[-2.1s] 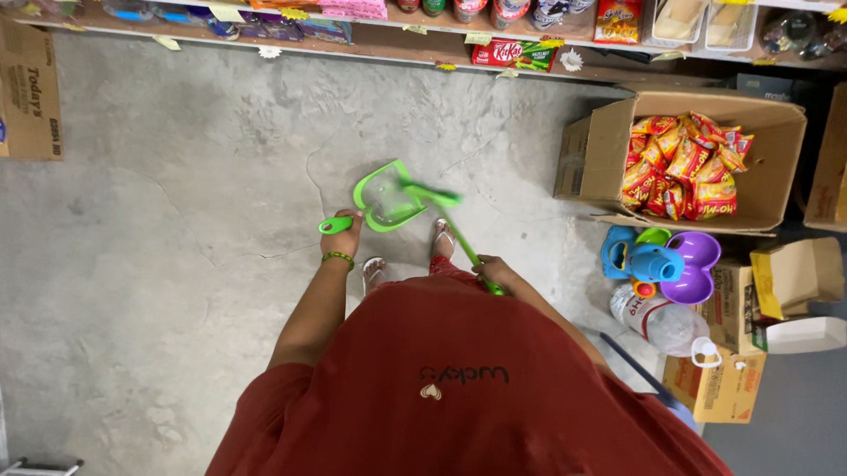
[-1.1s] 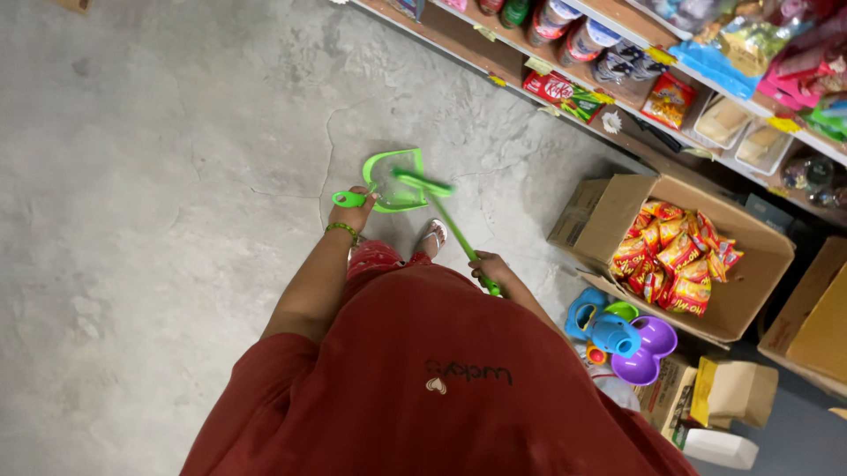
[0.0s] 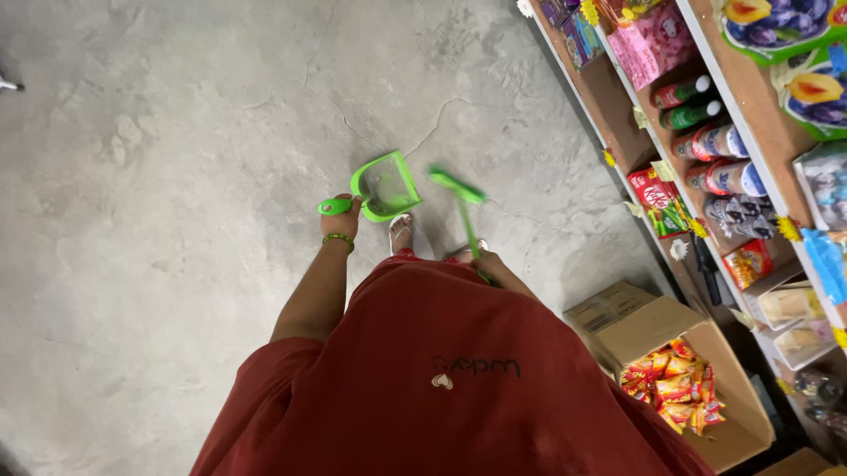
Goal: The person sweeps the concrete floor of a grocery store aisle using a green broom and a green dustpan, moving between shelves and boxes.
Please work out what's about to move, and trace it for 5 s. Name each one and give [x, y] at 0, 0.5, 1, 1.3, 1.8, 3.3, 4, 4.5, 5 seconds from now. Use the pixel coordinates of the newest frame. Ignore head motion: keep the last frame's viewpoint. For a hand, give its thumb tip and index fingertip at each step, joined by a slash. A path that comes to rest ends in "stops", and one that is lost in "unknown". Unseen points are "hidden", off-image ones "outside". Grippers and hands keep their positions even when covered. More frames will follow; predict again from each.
green broom: [464, 212] [482, 177] [414, 211] [404, 182] [464, 93] [367, 276] [346, 225] [361, 351] [278, 325]
green long-handled dustpan: [383, 188] [368, 187] [355, 185] [348, 188] [342, 208] [333, 381] [334, 393] [331, 407] [326, 418]
left hand: [361, 198]/[352, 199] [352, 193]/[345, 196] [337, 188]/[332, 190] [326, 187]/[324, 192] [321, 253]/[321, 256] [345, 407]/[349, 407] [338, 412]/[344, 411] [334, 423]/[340, 421] [343, 466]/[349, 460]
right hand: [468, 258]/[465, 253] [510, 225]/[505, 221] [451, 243]/[445, 236] [469, 212]/[463, 204] [484, 111]/[487, 114] [406, 271]/[403, 269] [375, 227]/[377, 225] [389, 318]/[386, 313] [310, 303]/[306, 292]

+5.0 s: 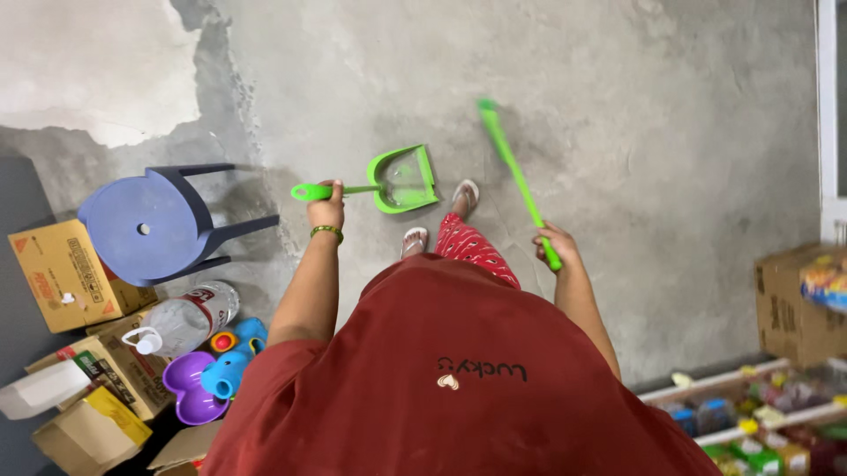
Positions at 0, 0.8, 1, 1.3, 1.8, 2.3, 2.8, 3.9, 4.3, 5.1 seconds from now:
green broom: [517, 176] [509, 112] [477, 86] [466, 31] [500, 18] [348, 25] [493, 40] [427, 26] outside outside
green long-handled dustpan: [398, 181] [358, 53] [335, 23] [319, 5] outside outside outside outside outside outside
left hand: [340, 182]/[338, 185] [300, 109]/[302, 115] [290, 87]/[290, 93] [259, 40]/[261, 48] [258, 10]/[254, 18] outside/[258, 9] outside/[254, 1] outside outside outside
right hand: [538, 226]/[538, 217] [501, 123]/[506, 128] [489, 100]/[496, 104] [511, 57]/[516, 61] [492, 56]/[493, 60] [418, 57]/[413, 56] [485, 68]/[485, 71] [426, 60]/[425, 66] [417, 28]/[409, 25] outside

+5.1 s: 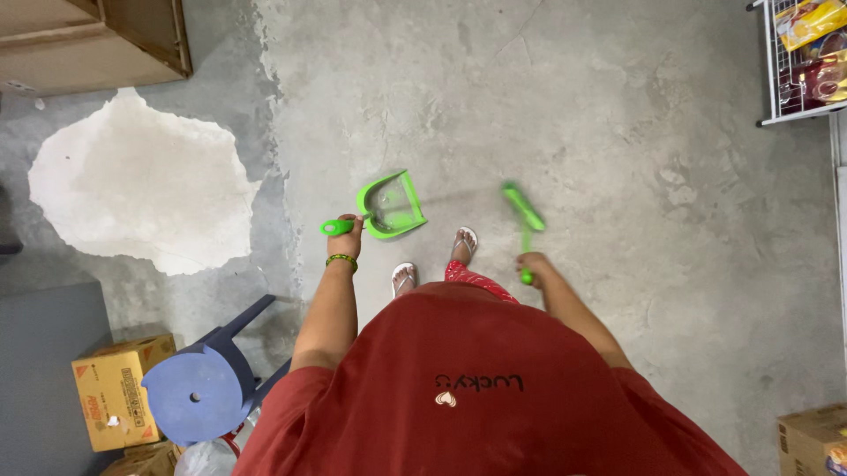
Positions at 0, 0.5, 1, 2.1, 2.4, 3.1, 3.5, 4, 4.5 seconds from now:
green broom: [525, 225] [457, 217] [511, 230] [598, 209] [497, 180] [545, 177] [424, 151] [545, 172] [420, 146]
green long-handled dustpan: [388, 206] [386, 207] [386, 207] [406, 131] [386, 121] [373, 108] stops
left hand: [361, 218]/[355, 219] [358, 212]/[352, 212] [362, 215]/[356, 216] [346, 164]/[345, 163] [341, 132]/[339, 131] [342, 115]/[336, 116] [352, 103]/[346, 104] [357, 94]/[351, 98] [356, 92]/[350, 96]
right hand: [517, 255]/[513, 257] [514, 257]/[508, 244] [510, 262]/[505, 266] [566, 219]/[569, 222] [490, 207]/[495, 210] [530, 197]/[530, 201] [453, 193]/[452, 187] [535, 204]/[534, 206] [454, 195]/[457, 186]

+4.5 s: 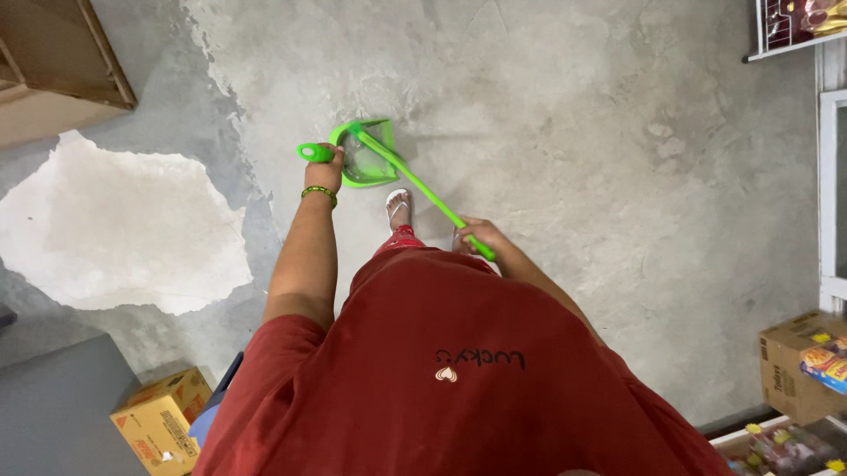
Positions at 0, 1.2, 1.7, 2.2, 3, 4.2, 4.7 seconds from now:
green broom: [417, 184] [435, 149] [526, 94] [384, 148] [405, 129] [479, 51] outside
green long-handled dustpan: [364, 155] [347, 152] [334, 146] [332, 141] [333, 130] outside outside
left hand: [342, 151]/[336, 152] [313, 160]/[308, 161] [296, 176]/[293, 180] [296, 161]/[294, 166] [302, 154]/[300, 159] outside outside
right hand: [460, 232]/[460, 217] [483, 196]/[476, 184] [517, 131]/[518, 135] [452, 168]/[441, 162] [444, 167]/[438, 161] [484, 79]/[485, 86] [530, 33]/[532, 39]

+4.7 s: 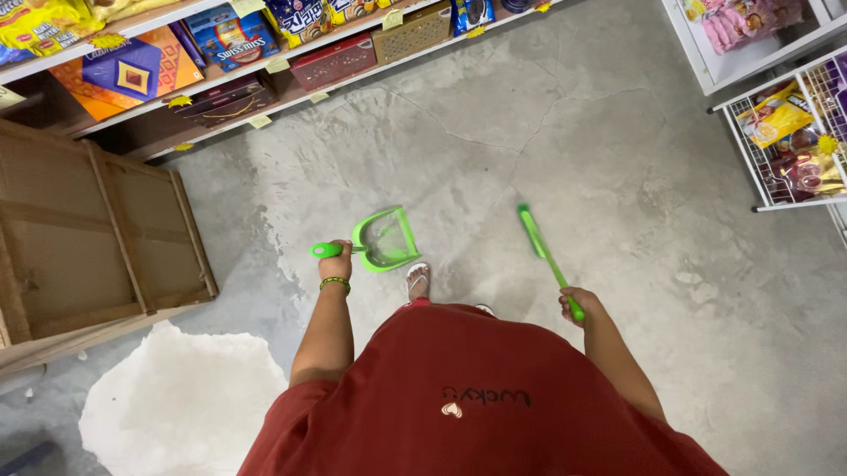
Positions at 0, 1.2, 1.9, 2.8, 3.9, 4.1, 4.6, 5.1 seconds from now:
green broom: [548, 258] [502, 251] [478, 210] [435, 219] [458, 210] [530, 199] [446, 233] [549, 209]
green long-handled dustpan: [384, 241] [371, 234] [378, 228] [392, 204] stops
left hand: [350, 239]/[347, 243] [353, 233]/[349, 235] [354, 219]/[352, 225] [377, 213]/[371, 218] stops
right hand: [554, 285]/[557, 290] [498, 277]/[496, 281] [509, 245]/[506, 242] [496, 240]/[488, 235] [513, 237]/[508, 233] [544, 229]/[544, 227] [485, 257]/[483, 256] [553, 241]/[553, 243]

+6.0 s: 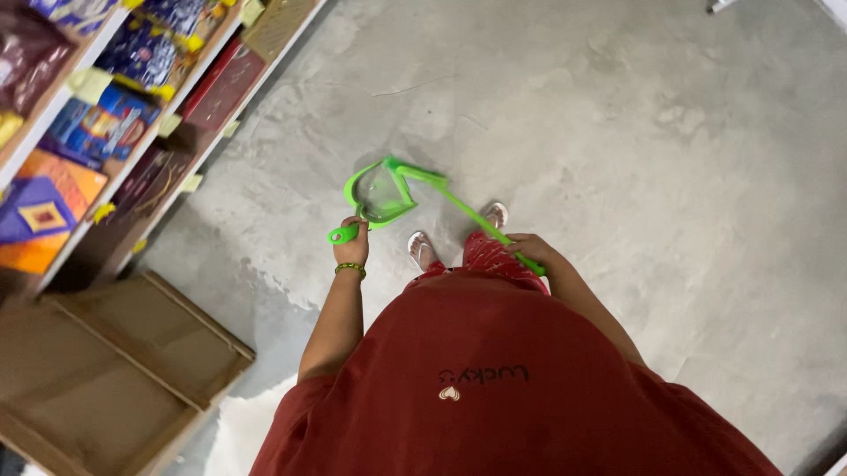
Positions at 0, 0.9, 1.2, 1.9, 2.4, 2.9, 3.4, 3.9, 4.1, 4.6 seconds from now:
green broom: [457, 202] [643, 265] [541, 224] [627, 251] [567, 218] [688, 260] [596, 174] [667, 189] [611, 173] [535, 134]
green long-handled dustpan: [377, 196] [508, 174] [510, 174] [507, 175] [511, 179] [519, 160] [494, 109] [478, 99] stops
left hand: [365, 221]/[360, 220] [476, 171]/[467, 169] [482, 168]/[472, 167] [482, 171]/[471, 170] [485, 166]/[476, 165] [450, 165]/[448, 165] [433, 130]/[431, 131] [436, 101]/[431, 100] [444, 101]/[437, 101] [445, 95]/[437, 98]
right hand: [504, 247]/[498, 237] [612, 285]/[607, 287] [549, 276]/[545, 272] [607, 276]/[606, 270] [611, 271]/[600, 262] [647, 272]/[640, 272] [599, 208]/[598, 211] [649, 213]/[644, 219] [592, 205]/[589, 208] [598, 189]/[588, 177]

